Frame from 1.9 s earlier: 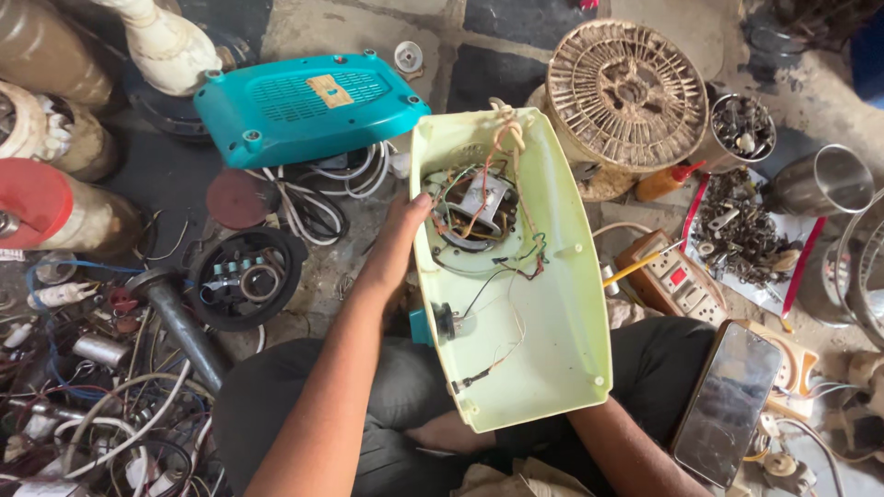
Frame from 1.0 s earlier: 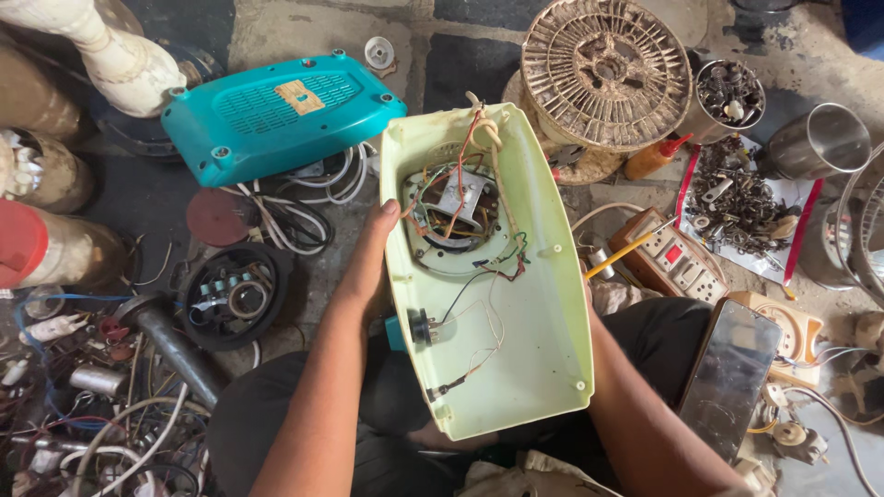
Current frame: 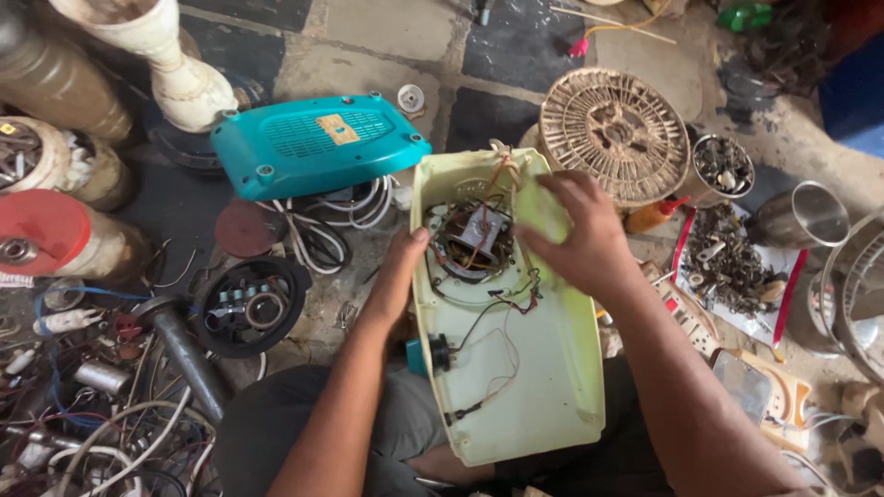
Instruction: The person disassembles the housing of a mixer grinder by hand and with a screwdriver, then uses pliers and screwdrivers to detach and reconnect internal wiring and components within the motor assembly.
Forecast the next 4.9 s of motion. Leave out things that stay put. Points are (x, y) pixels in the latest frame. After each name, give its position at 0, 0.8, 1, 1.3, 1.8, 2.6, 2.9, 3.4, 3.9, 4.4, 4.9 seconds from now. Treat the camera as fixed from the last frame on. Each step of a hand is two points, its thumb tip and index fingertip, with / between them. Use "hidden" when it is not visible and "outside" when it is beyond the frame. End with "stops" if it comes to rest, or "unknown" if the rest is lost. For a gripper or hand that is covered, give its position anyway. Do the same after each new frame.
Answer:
pale green mixer grinder housing: (507, 304) (519, 293) (534, 283) (592, 255) (605, 238) (565, 263) (544, 281) (516, 289) (507, 295) stops
electric motor on round mounting plate: (474, 237) (474, 237) (474, 237) (474, 237) (475, 244) (506, 224) (498, 230) (484, 234) stops
left hand: (419, 229)/(438, 222) (384, 225)/(403, 225) (379, 236)/(380, 222) (388, 213)/(388, 205) (436, 230)/(434, 206) (418, 215)/(424, 201) (410, 201)/(426, 219) (412, 196)/(432, 218) (414, 192)/(435, 219) (413, 193)/(437, 195) (415, 194)/(431, 195)
right hand: (523, 232)/(549, 175) (552, 205)/(548, 194) (556, 197)/(554, 189) (594, 183)/(589, 176) (608, 179)/(602, 173) (573, 189)/(567, 177) (560, 195)/(557, 180) (549, 204)/(546, 190) (546, 213)/(543, 198) (544, 215)/(545, 191) (542, 217)/(551, 190)

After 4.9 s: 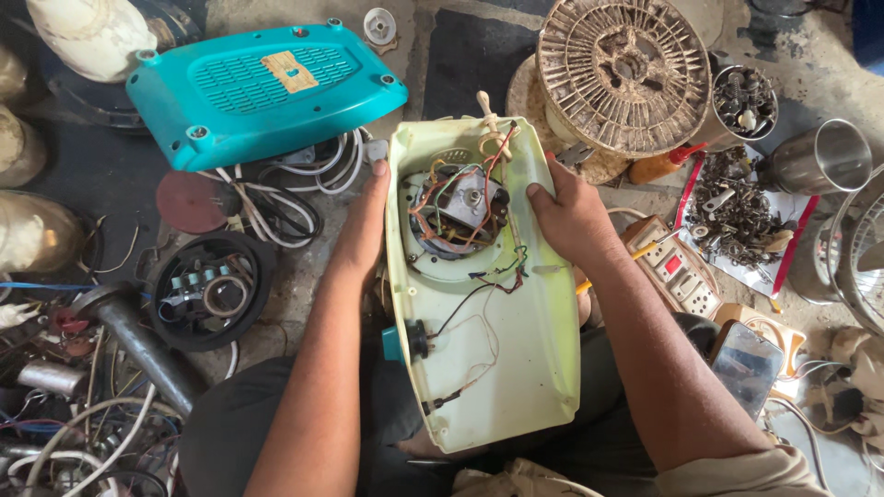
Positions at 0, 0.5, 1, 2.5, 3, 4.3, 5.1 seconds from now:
pale green mixer grinder housing: (483, 280) (492, 279) (487, 279) (500, 273) (501, 277) (499, 270) (531, 250)
electric motor on round mounting plate: (459, 207) (464, 209) (463, 210) (461, 203) (461, 206) (454, 196) (528, 174)
left hand: (379, 168)/(401, 163) (386, 175)/(400, 164) (384, 166)/(404, 166) (376, 180)/(397, 177) (379, 181)/(396, 170) (373, 181)/(391, 172) (425, 233)/(425, 221)
right hand: (531, 190)/(542, 155) (531, 184)/(535, 155) (532, 188)/(535, 160) (516, 176)/(529, 151) (523, 184)/(507, 197) (511, 166)/(523, 174) (538, 154)/(555, 145)

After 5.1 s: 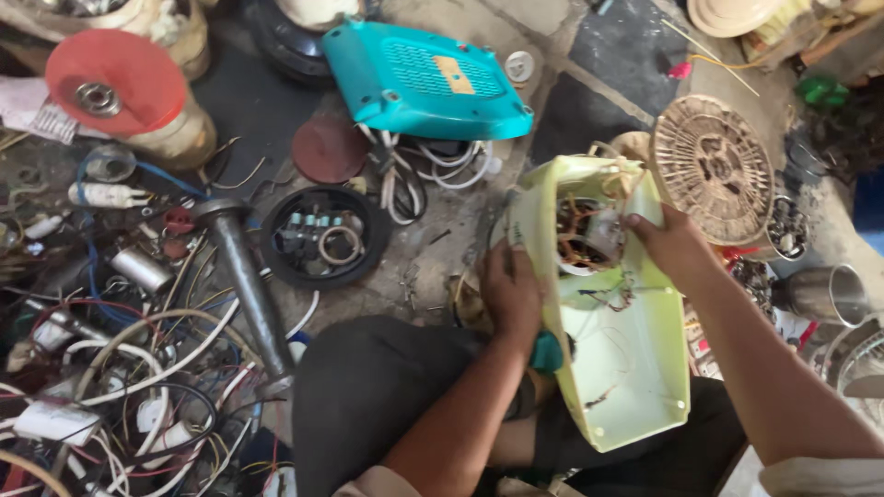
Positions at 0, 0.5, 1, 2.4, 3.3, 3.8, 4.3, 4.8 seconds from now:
pale green mixer grinder housing: (602, 297) (615, 287) (620, 284) (588, 308) (589, 302) (587, 305) (581, 302) (582, 298)
electric motor on round mounting plate: (588, 235) (612, 230) (617, 226) (574, 241) stops
left hand: (518, 254)/(513, 245) (529, 253)/(521, 233) (533, 252)/(522, 233) (526, 201)/(512, 198) (525, 201)/(505, 202) (520, 201)/(509, 199) stops
right hand: (629, 218)/(637, 216) (653, 213)/(648, 212) (658, 216)/(653, 212) (616, 220)/(620, 215) (613, 215)/(613, 211) (614, 215)/(618, 205) (694, 267)/(707, 240) outside/(477, 475)

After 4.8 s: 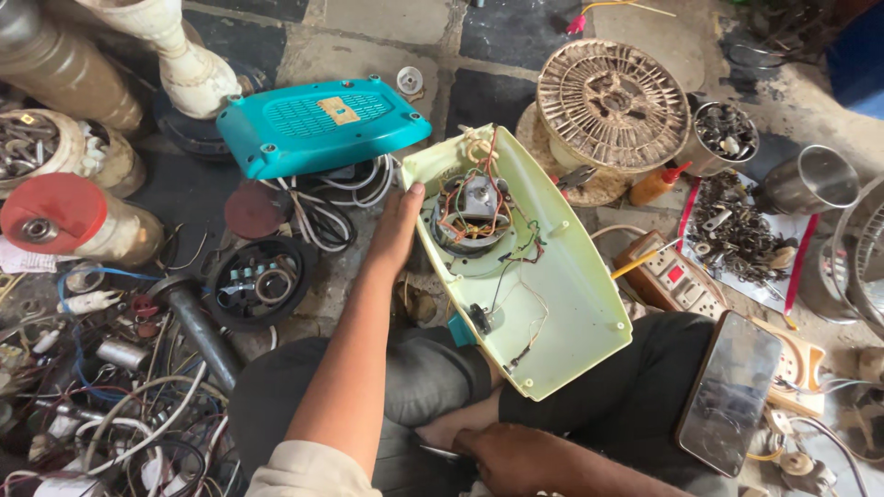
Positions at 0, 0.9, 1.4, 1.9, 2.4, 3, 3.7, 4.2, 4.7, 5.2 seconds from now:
long screwdriver with green handle and yellow shaft: (628, 266) (628, 266) (628, 266) (628, 266) (628, 266) (628, 266) (628, 266) (628, 266) (617, 262) (690, 224)
teal-handled pliers: (445, 453) (445, 453) hidden hidden hidden hidden (449, 455) (458, 452) (455, 436) (455, 436)
right hand: (485, 468)/(459, 452) (494, 480)/(469, 456) (652, 265)/(634, 244) (523, 228)/(510, 178) (505, 229)/(489, 184) (560, 377)/(533, 335) (464, 474)/(444, 448) (455, 442)/(450, 430) (630, 263)/(614, 253) (660, 213)/(656, 206)

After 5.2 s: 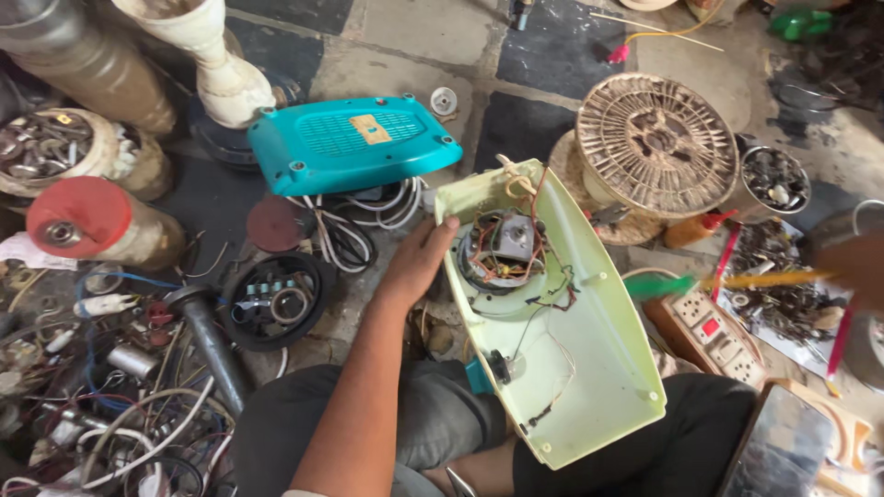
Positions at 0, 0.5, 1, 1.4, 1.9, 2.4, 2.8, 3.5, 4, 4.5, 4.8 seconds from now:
pale green mixer grinder housing: (548, 311) (551, 314) (547, 316) (545, 316) (545, 315) (542, 315) (540, 304) (539, 309) (547, 298) (558, 260) (556, 250)
electric motor on round mounting plate: (503, 248) (503, 248) (503, 248) (503, 248) (503, 248) (503, 248) (503, 248) (503, 248) (503, 248) (529, 215) (533, 205)
long screwdriver with green handle and yellow shaft: (739, 282) (727, 130) (549, 143) (547, 143) (522, 137) (541, 135) (758, 101) (656, 347) hidden hidden hidden
left hand: (450, 222)/(449, 221) (447, 221)/(441, 218) (452, 220)/(442, 218) (450, 221)/(452, 218) (452, 221)/(443, 217) (451, 221)/(442, 217) (439, 221)/(446, 214) (417, 241)/(429, 229) (469, 309)/(460, 293) (484, 296)/(455, 264) (484, 289)/(451, 255)
right hand: (706, 266)/(701, 257) (598, 161)/(598, 139) (486, 205)/(490, 193) (485, 205)/(489, 192) (476, 201)/(483, 185) (492, 180)/(499, 172) (727, 137)/(722, 152) (597, 229)/(601, 194) (569, 240)/(574, 184) (600, 228)/(603, 179) (599, 223)/(603, 174)

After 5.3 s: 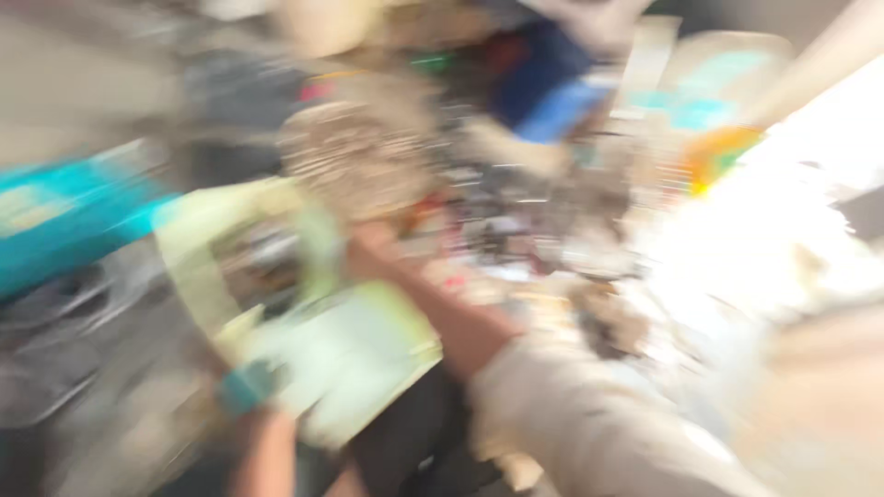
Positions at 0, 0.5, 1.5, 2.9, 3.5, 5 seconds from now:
pale green mixer grinder housing: (297, 311) (268, 319) (363, 273) (357, 277) (358, 276) (347, 315)
electric motor on round mounting plate: (258, 262) (248, 268) (321, 251) (320, 248) (321, 249) (305, 270)
left hand: (347, 292)/(327, 267) (415, 268)/(376, 233) (316, 324)/(250, 308) (311, 329)/(245, 311) (308, 324)/(248, 312) (259, 309)/(268, 320)
right hand: (331, 257)/(320, 225) (311, 270)/(293, 214) (387, 237)/(371, 193) (390, 241)/(375, 199) (391, 242)/(374, 201) (401, 285)/(408, 265)

